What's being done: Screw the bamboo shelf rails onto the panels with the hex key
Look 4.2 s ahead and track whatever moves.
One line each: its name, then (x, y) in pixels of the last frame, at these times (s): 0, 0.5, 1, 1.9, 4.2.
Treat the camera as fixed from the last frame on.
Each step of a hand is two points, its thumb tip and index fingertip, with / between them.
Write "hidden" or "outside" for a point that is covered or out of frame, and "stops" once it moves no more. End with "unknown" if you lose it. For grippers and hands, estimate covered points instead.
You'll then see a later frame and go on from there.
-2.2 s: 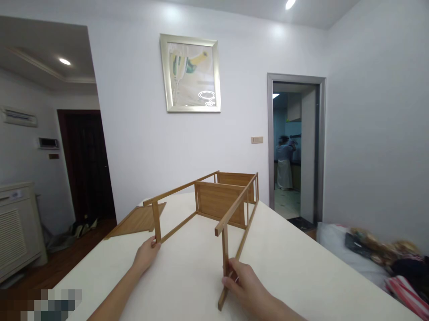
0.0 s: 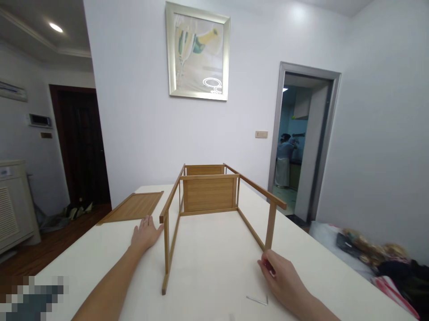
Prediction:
bamboo shelf panel: (134, 207) (137, 214) (141, 222) (146, 235) (169, 187)
right hand: (260, 260)/(263, 269) (258, 265)/(247, 264) (263, 263)/(253, 262) (265, 262)/(254, 262) (263, 259)/(254, 259)

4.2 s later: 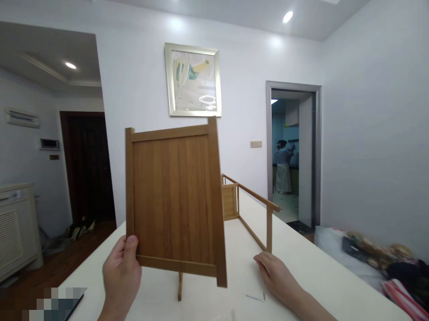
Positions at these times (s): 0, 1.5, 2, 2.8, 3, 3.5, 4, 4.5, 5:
partly assembled bamboo shelf frame: (231, 203) (231, 203) (231, 203) (231, 203) (231, 203) (231, 203) (231, 203) (231, 203) (215, 199)
bamboo shelf panel: (174, 200) (229, 231) (221, 240) (226, 243) (229, 247) (238, 264) (237, 258) (237, 246) (234, 248)
left hand: (134, 235)/(140, 236) (187, 249)/(189, 258) (181, 246)/(181, 252) (189, 247)/(190, 249) (190, 256)/(187, 257) (189, 279)/(197, 266) (187, 272)/(197, 270) (184, 248)/(180, 245) (204, 264)/(205, 253)
right hand: (259, 260)/(252, 261) (244, 248)/(243, 254) (260, 246)/(266, 254) (263, 245)/(267, 250) (264, 248)/(269, 254) (272, 250)/(268, 238) (279, 237)/(265, 234) (279, 244)/(272, 227) (276, 242)/(270, 226)

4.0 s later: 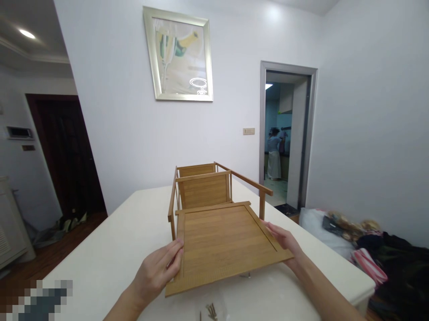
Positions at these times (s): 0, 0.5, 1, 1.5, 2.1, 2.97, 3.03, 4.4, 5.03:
bamboo shelf panel: (225, 243) (226, 231) (223, 233) (222, 226) (227, 224) (207, 223) (207, 223) (211, 226) (211, 227)
left hand: (174, 259)/(185, 256) (172, 236)/(169, 232) (193, 250)/(194, 239) (192, 243)/(193, 238) (190, 240)/(186, 231) (171, 233)/(169, 228) (171, 234)/(169, 229) (178, 241)/(174, 238) (177, 249)/(180, 235)
right hand: (267, 221)/(253, 219) (266, 227)/(261, 211) (263, 225)/(258, 211) (260, 216)/(258, 206) (266, 220)/(266, 210) (248, 222)/(247, 215) (247, 223)/(246, 215) (253, 221)/(257, 221) (250, 224)/(250, 216)

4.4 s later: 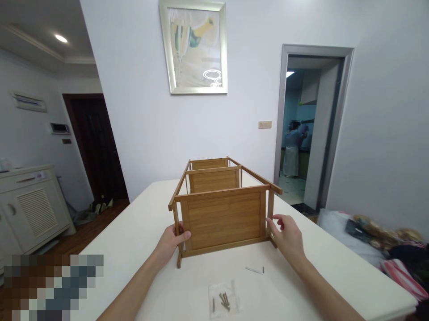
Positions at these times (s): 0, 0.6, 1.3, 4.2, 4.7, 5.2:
left hand: (192, 232)/(188, 228) (191, 239)/(194, 226) (191, 235)/(191, 224) (191, 243)/(192, 231) stops
right hand: (268, 218)/(272, 219) (265, 221)/(265, 213) unknown

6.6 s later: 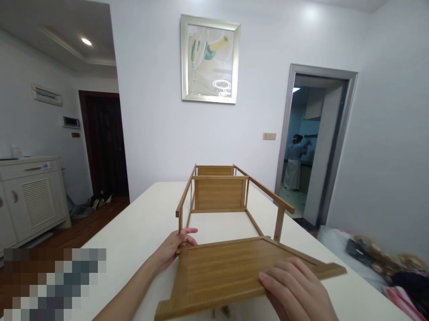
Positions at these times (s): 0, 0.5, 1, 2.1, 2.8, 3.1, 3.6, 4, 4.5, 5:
partly assembled bamboo shelf frame: (219, 195) (219, 196) (220, 194) (222, 192) (222, 186) stops
bamboo shelf panel: (235, 269) hidden hidden (233, 246) (232, 228) (228, 228) stops
left hand: (185, 228)/(197, 231) (184, 227)/(193, 236) (190, 237)/(192, 243) (195, 230)/(193, 235) (197, 237)/(196, 228) (196, 235)/(194, 227) (197, 239)/(195, 232) (197, 237)/(194, 230) stops

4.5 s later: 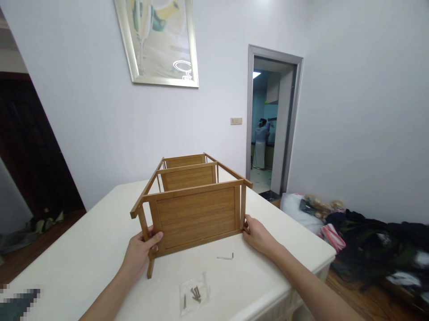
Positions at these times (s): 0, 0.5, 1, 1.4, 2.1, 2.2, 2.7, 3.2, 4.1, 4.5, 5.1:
partly assembled bamboo shelf frame: (188, 178) (189, 178) (188, 178) (188, 178) (186, 178) (186, 177) (162, 183) (167, 188) (181, 177) (186, 177) (187, 173)
bamboo shelf panel: (196, 218) (198, 217) (197, 219) (198, 218) (197, 216) (198, 212) (204, 175) (213, 178) (204, 212) (206, 217) (207, 206)
left hand: (164, 233)/(160, 227) (164, 232)/(160, 226) (166, 237)/(162, 229) (165, 233)/(161, 227) (165, 231)/(165, 225) (164, 230)/(165, 225) (159, 228)/(162, 219) (163, 231)/(167, 224) (167, 230)/(166, 231) (165, 226)/(166, 225) (160, 225)/(163, 225)
right hand: (248, 232)/(243, 225) (250, 236)/(244, 227) (241, 221)/(243, 206) (236, 212)/(237, 200) (194, 193)/(192, 189) (195, 187)/(193, 185) (219, 144)/(220, 140) (240, 168)/(242, 171) (237, 212)/(242, 207) (238, 213)/(237, 205) (241, 205)/(240, 197)

